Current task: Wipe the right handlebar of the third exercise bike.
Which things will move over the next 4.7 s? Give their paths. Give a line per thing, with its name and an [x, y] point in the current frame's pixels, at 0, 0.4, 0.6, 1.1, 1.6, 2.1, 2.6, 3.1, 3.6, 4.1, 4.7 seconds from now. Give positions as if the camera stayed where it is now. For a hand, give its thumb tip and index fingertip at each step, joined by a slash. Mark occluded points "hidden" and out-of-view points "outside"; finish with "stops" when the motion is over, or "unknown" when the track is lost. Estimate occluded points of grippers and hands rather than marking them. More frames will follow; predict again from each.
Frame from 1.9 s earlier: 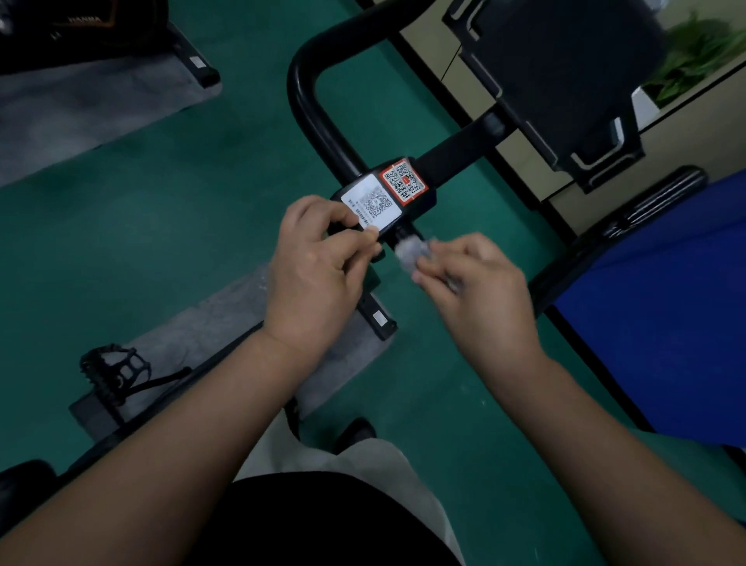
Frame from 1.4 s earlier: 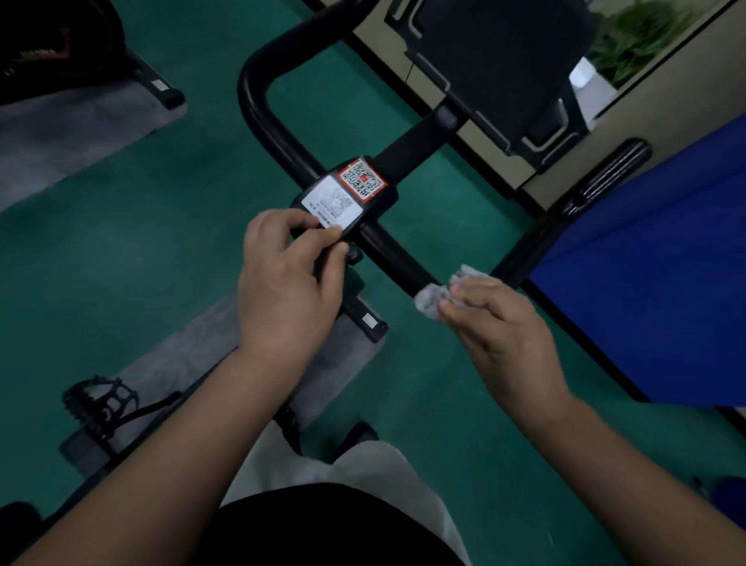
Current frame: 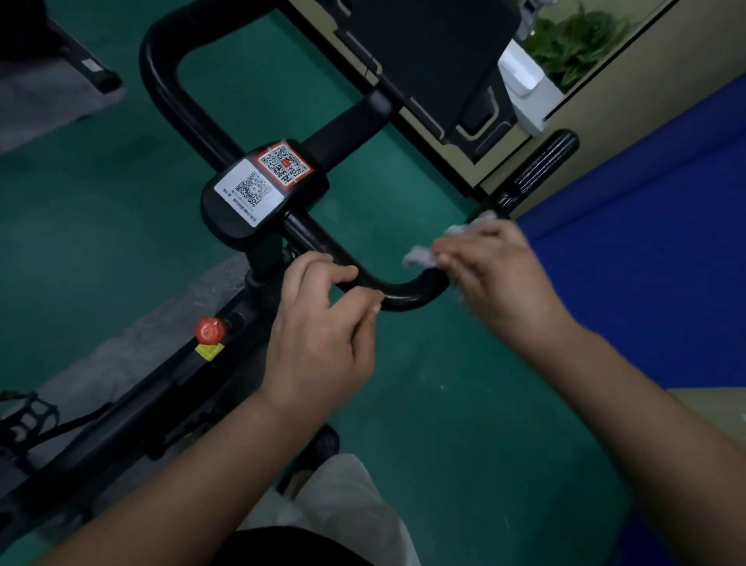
small gray cloth: [449, 245] [466, 227] [440, 256] [498, 203] [443, 230] [462, 252] [521, 185] [527, 182] [524, 167] [543, 135] [526, 161]
left hand: [362, 302]/[365, 299] [364, 305]/[365, 300] [380, 307]/[366, 306] [444, 281]/[443, 288] [442, 282]/[441, 282] [445, 285]/[443, 286] [471, 249]/[467, 243] stops
right hand: [439, 255]/[431, 248] [461, 232]/[451, 224] [424, 277]/[414, 268] [492, 199]/[491, 191] [433, 256]/[423, 250] [466, 263]/[463, 239] [531, 176]/[535, 166] [517, 195]/[524, 185] [504, 185]/[511, 168] [495, 175]/[493, 182] [529, 137]/[520, 133]

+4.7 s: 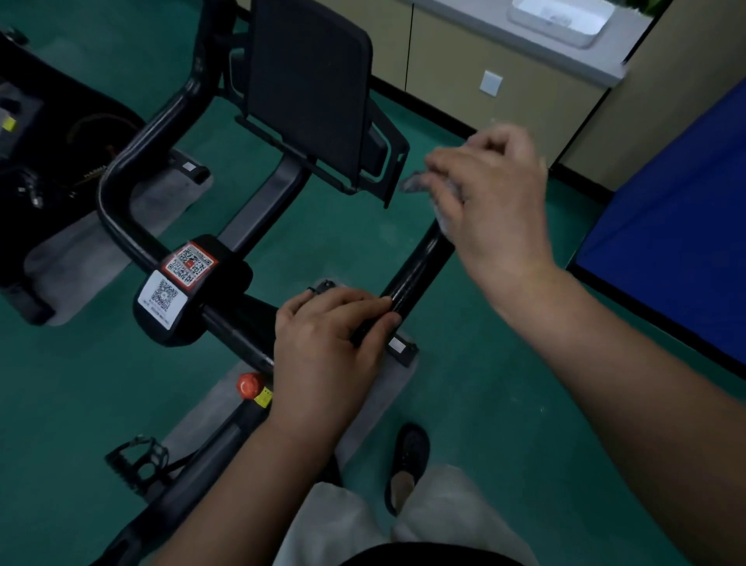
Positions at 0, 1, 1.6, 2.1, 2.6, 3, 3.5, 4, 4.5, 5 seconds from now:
small gray cloth: [438, 195] [397, 288] [417, 275] [403, 302] [312, 391] [241, 372] [233, 359] [267, 378] [389, 337] [412, 308]
left hand: [394, 314]/[393, 305] [350, 335]/[346, 331] [264, 360]/[265, 347] [263, 363]/[263, 346] [249, 366]/[249, 342] [192, 361]/[176, 330] [186, 357]/[179, 330] [203, 364]/[192, 335] [319, 379]/[314, 364] [383, 324]/[385, 315]
right hand: [426, 169]/[425, 163] [393, 279]/[398, 269] [420, 247]/[431, 244] [408, 296]/[422, 299] [309, 391]/[329, 383] [251, 379]/[263, 372] [238, 370]/[245, 355] [269, 387]/[272, 365] [383, 335]/[413, 319] [402, 318]/[415, 302]

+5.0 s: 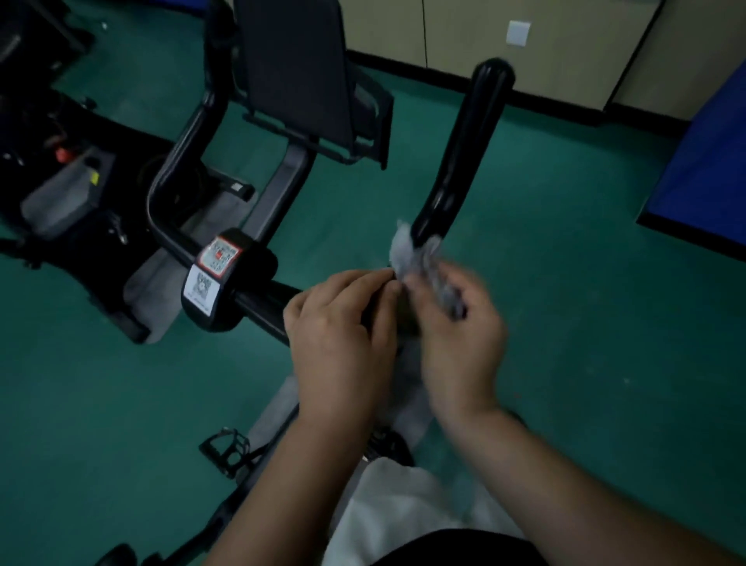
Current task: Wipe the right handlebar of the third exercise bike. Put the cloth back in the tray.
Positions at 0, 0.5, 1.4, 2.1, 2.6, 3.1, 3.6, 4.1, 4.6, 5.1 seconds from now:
small gray cloth: [422, 264] [447, 227] [455, 197] [439, 231] [401, 296] [545, 331] outside outside outside outside
left hand: [391, 282]/[395, 274] [426, 230]/[424, 215] [427, 234]/[426, 216] [353, 331]/[353, 321] [333, 351]/[333, 332] [471, 381]/[477, 362] [707, 223]/[684, 206] [723, 47]/[692, 57] outside outside
right hand: [413, 275]/[425, 258] [441, 222]/[459, 205] [450, 190]/[463, 183] [437, 221]/[450, 215] [400, 284]/[408, 283] [535, 314]/[539, 300] outside outside outside outside

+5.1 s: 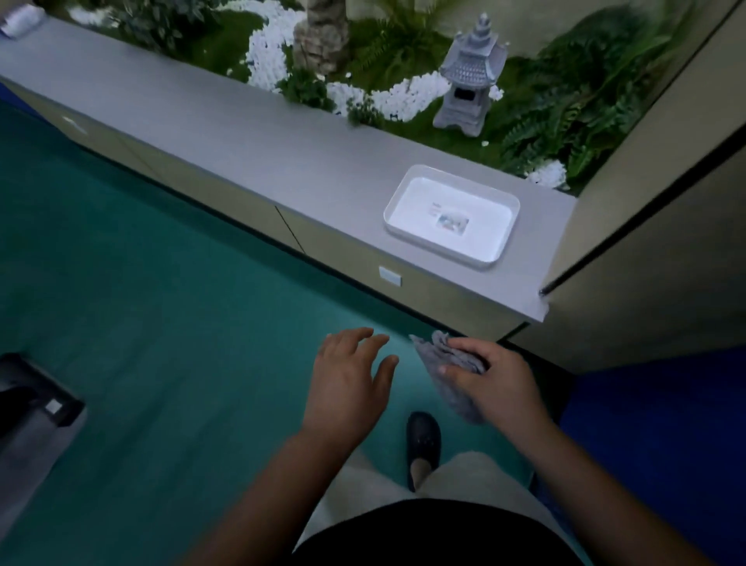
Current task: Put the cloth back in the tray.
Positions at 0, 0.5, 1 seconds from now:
small gray cloth: [451, 369] [430, 207] [439, 201]
left hand: [388, 355]/[378, 342] [390, 190]/[390, 186] [414, 184]/[413, 183]
right hand: [439, 369]/[445, 345] [425, 201]/[431, 193] [441, 195]/[441, 199]

